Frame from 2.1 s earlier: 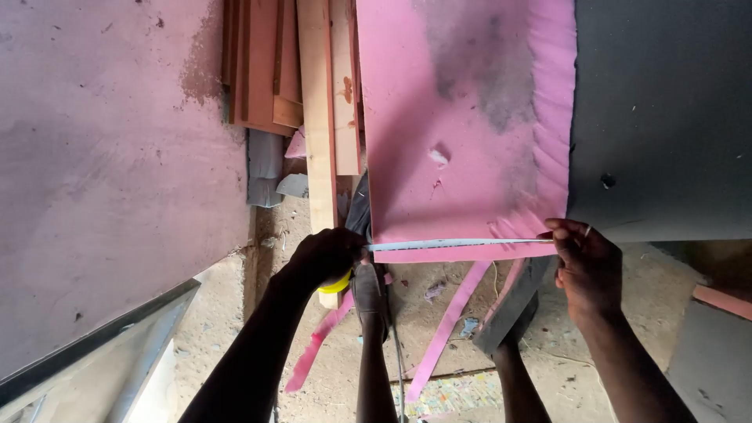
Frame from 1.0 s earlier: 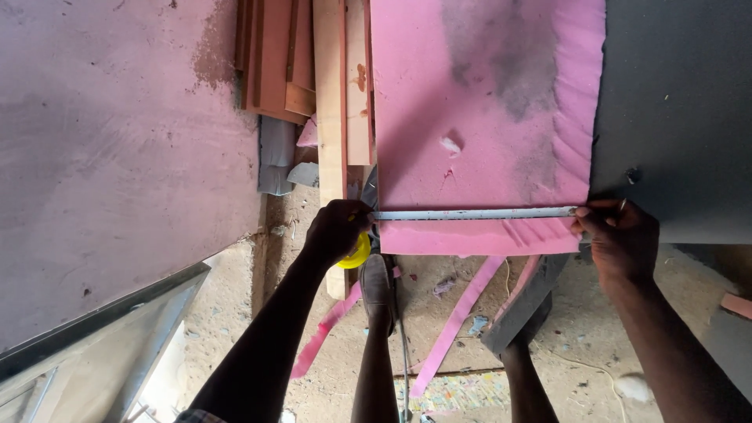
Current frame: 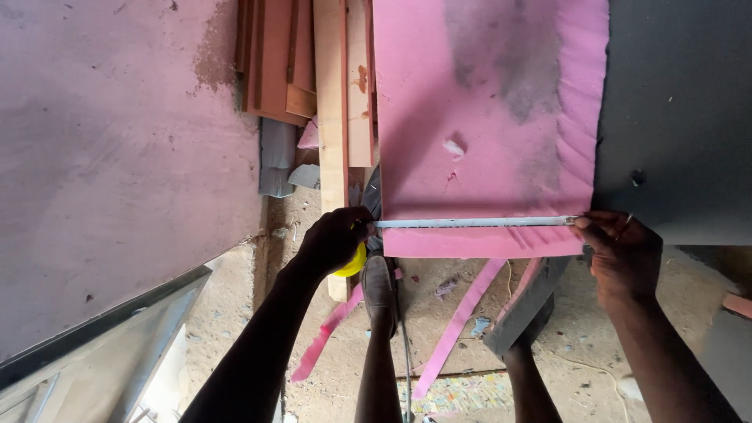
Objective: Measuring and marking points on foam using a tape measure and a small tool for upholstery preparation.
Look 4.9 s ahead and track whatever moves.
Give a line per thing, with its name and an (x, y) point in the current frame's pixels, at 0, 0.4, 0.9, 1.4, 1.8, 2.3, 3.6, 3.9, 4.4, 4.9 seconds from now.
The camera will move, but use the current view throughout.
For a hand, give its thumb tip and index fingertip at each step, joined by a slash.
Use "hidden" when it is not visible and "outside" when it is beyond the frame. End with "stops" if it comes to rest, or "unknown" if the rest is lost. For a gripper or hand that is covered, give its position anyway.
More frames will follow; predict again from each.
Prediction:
yellow tape measure: (350, 261) (299, 265) (333, 250) (355, 250) (360, 252) (361, 251) (361, 256) (405, 259) (436, 261) (442, 263)
thin metal marking tool: (629, 220) (493, 231) (456, 222) (474, 217) (456, 221) (453, 215) (472, 252) (525, 236) (551, 219) (557, 238)
left hand: (369, 227)/(373, 229) (318, 232)/(325, 240) (352, 217)/(362, 219) (372, 214)/(379, 215) (376, 211)/(377, 221) (375, 212)/(378, 219) (380, 223)/(379, 229) (424, 221)/(429, 218) (444, 212)/(439, 220) (443, 219)/(437, 226)
right hand: (576, 220)/(585, 212) (451, 227)/(460, 224) (418, 219)/(426, 216) (440, 217)/(445, 215) (462, 235)/(452, 218) (452, 216)/(447, 213) (473, 263)/(477, 244) (498, 224)/(511, 209) (516, 221)/(515, 215) (546, 237)/(562, 226)

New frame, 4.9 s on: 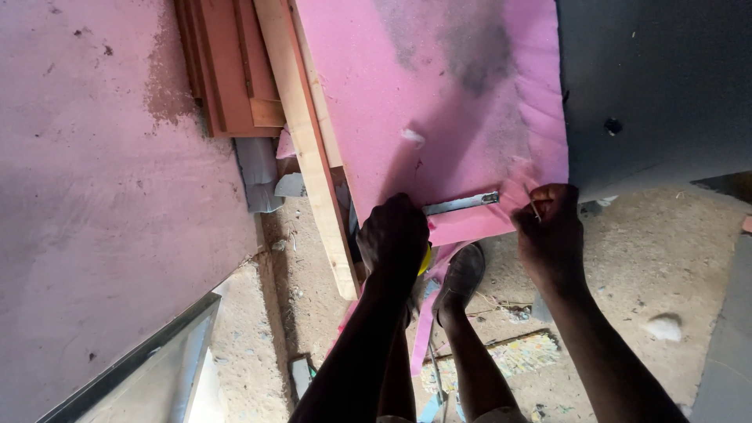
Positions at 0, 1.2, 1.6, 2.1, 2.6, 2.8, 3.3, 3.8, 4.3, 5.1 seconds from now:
yellow tape measure: (423, 257) (425, 259) (429, 277) (494, 248) (505, 246) (499, 247) (501, 248) (502, 248) (500, 248) (431, 301)
thin metal marking tool: (535, 210) (508, 200) (551, 234) (597, 177) (607, 205) (607, 196) (594, 180) (586, 224) (580, 230) (618, 248)
left hand: (416, 213)/(412, 220) (421, 209)/(415, 220) (450, 226)/(437, 238) (500, 198)/(496, 205) (494, 195)/(488, 203) (495, 197)/(487, 206) (495, 200)/(487, 209) (494, 199)/(486, 206) (495, 196)/(487, 207) (460, 251)/(449, 259)
right hand: (522, 211)/(538, 197) (512, 213)/(510, 209) (558, 248)/(549, 233) (572, 192)/(572, 174) (616, 221)/(616, 219) (615, 206)/(608, 208) (602, 186)/(596, 187) (591, 234)/(588, 233) (588, 238)/(584, 238) (628, 260)/(612, 249)

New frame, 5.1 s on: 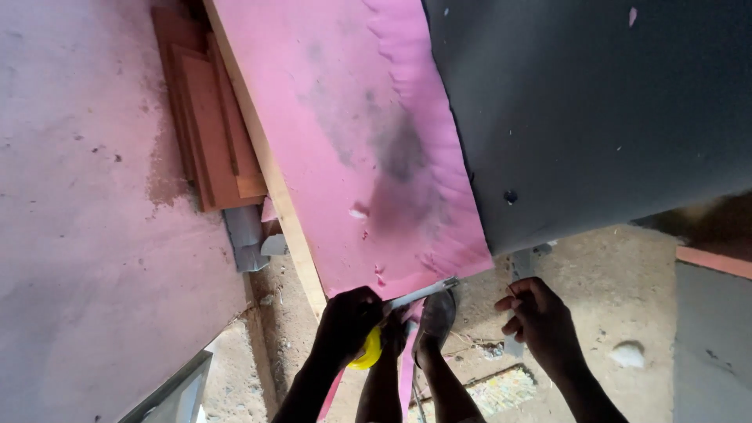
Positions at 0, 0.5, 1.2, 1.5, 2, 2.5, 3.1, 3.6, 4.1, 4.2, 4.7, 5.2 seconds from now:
yellow tape measure: (367, 349) (281, 299) (233, 176) (238, 177) (243, 173) (244, 173) (240, 173) (240, 171) (235, 171) (241, 173) (294, 144) (313, 164)
thin metal marking tool: (511, 295) (393, 208) (326, 103) (320, 101) (317, 105) (307, 106) (292, 98) (301, 122) (314, 139) (324, 141) (362, 120) (371, 88)
left hand: (388, 307)/(381, 314) (302, 260)/(304, 264) (244, 139)/(255, 144) (245, 139)/(258, 142) (249, 134)/(258, 140) (251, 133)/(258, 137) (251, 133)/(258, 136) (248, 132)/(256, 134) (243, 130)/(252, 138) (253, 136)/(257, 140) (294, 122)/(300, 127) (310, 123)/(310, 129)
right hand: (518, 304)/(508, 296) (378, 221)/(372, 214) (313, 119)/(311, 111) (312, 115)/(308, 107) (302, 106)/(307, 97) (316, 114)/(306, 107) (302, 105)/(290, 93) (312, 148)/(296, 135) (327, 153)/(318, 139) (334, 152)/(331, 142) (375, 129)/(368, 119) (387, 105)/(368, 88)

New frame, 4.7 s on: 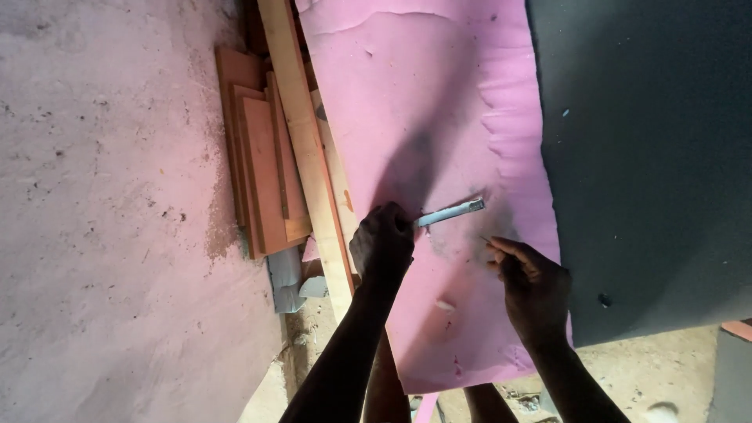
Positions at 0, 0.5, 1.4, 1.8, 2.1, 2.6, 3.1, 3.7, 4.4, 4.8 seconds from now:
yellow tape measure: (397, 247) (413, 266) (408, 267) (424, 274) (466, 236) (486, 232) (487, 247) (483, 228) (403, 228) (310, 168)
thin metal marking tool: (486, 241) (499, 209) (495, 204) (537, 237) (570, 198) (581, 198) (571, 185) (567, 220) (566, 134) (405, 51)
left hand: (399, 222)/(405, 228) (412, 221)/(411, 227) (411, 223)/(413, 223) (438, 234)/(437, 235) (475, 212)/(476, 216) (481, 213)/(479, 219) (483, 211)/(476, 215) (487, 210)/(478, 216) (423, 182)/(416, 185) (328, 128)/(325, 125)
right hand: (503, 255)/(493, 241) (516, 230)/(497, 209) (506, 226)/(489, 203) (556, 260)/(542, 236) (587, 210)/(577, 189) (600, 215)/(585, 193) (593, 205)/(574, 186) (588, 243)/(569, 222) (595, 146)/(571, 137) (414, 102)/(399, 55)

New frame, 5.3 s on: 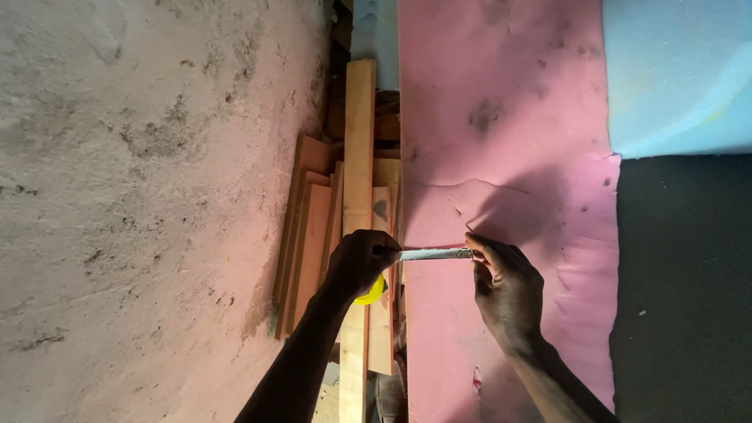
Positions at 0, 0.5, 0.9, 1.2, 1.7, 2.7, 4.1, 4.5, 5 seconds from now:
yellow tape measure: (370, 289) (371, 288) (369, 286) (367, 286) (368, 287) (446, 297) (448, 301) (455, 304) (530, 277)
thin metal marking tool: (470, 229) (482, 250) (469, 245) (468, 247) (472, 276) (571, 280) (560, 256) (590, 318) (660, 277)
left hand: (397, 255)/(400, 252) (392, 250)/(400, 255) (392, 250)/(398, 254) (393, 250)/(398, 253) (392, 250)/(396, 253) (455, 254)/(456, 260) (459, 258)/(457, 260) (476, 266)/(468, 259) (532, 251)/(534, 256)
right hand: (478, 263)/(466, 238) (490, 277)/(484, 254) (480, 266)/(470, 249) (479, 268)/(470, 250) (484, 304)/(472, 286) (587, 305)/(572, 285) (570, 282)/(555, 261) (609, 348)/(591, 322) (685, 300)/(659, 279)

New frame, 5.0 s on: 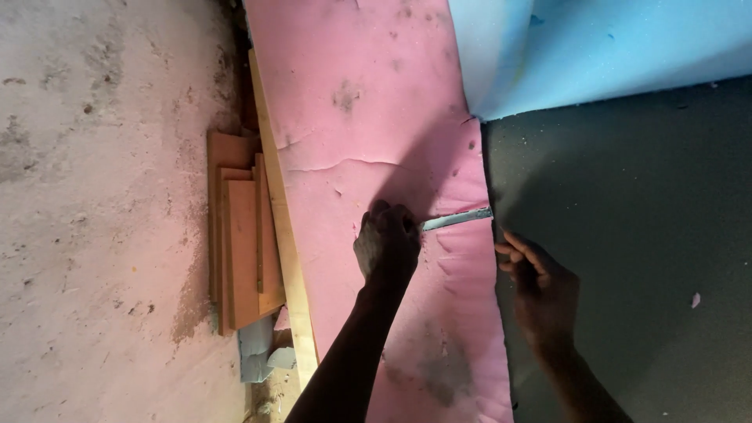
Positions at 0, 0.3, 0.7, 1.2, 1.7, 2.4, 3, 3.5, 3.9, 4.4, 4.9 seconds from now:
yellow tape measure: (407, 247) (408, 245) (397, 272) (229, 152) (240, 130) (234, 126) (237, 129) (242, 127) (302, 129) (307, 132) (310, 131)
thin metal marking tool: (503, 233) (494, 211) (501, 259) (402, 164) (342, 74) (329, 69) (333, 94) (370, 126) (411, 110) (410, 80) (408, 80)
left hand: (406, 223)/(408, 226) (410, 228)/(411, 229) (411, 232)/(407, 231) (253, 113)/(252, 114) (260, 96)/(260, 90) (251, 88)/(258, 85) (252, 89)/(260, 88) (262, 84)/(263, 82) (305, 85)/(317, 91) (308, 79)/(316, 85) (316, 83)/(320, 86)
right hand: (517, 251)/(507, 234) (509, 229)/(491, 214) (516, 275)/(507, 264) (416, 186)/(402, 169) (354, 91)/(340, 67) (335, 85)/(332, 75) (342, 111)/(340, 103) (377, 136)/(370, 132) (420, 120)/(414, 116) (415, 97)/(406, 81) (412, 96)/(409, 90)

